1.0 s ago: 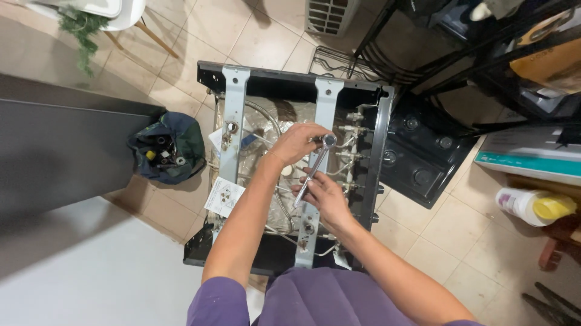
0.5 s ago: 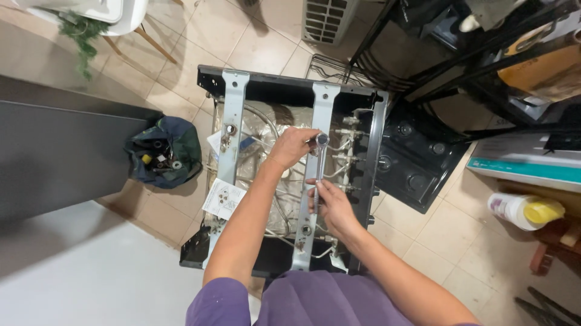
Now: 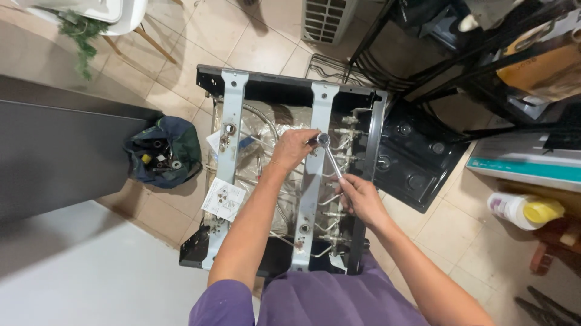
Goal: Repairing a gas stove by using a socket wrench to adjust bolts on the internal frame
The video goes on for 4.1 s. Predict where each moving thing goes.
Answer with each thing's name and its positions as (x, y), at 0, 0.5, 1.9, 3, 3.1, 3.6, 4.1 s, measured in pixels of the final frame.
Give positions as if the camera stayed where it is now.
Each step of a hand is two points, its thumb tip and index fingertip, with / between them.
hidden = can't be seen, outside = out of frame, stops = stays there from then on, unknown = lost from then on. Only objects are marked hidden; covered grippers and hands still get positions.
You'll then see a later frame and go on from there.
chrome ratchet wrench: (335, 168) (349, 151) (302, 170) (300, 173) (303, 176) (332, 147) (338, 150)
right hand: (340, 177)/(332, 183) (361, 163)/(360, 154) (332, 128)/(327, 117) (303, 171)/(302, 161) (302, 172)/(304, 163) (341, 165)/(334, 146) (336, 165)/(336, 155)

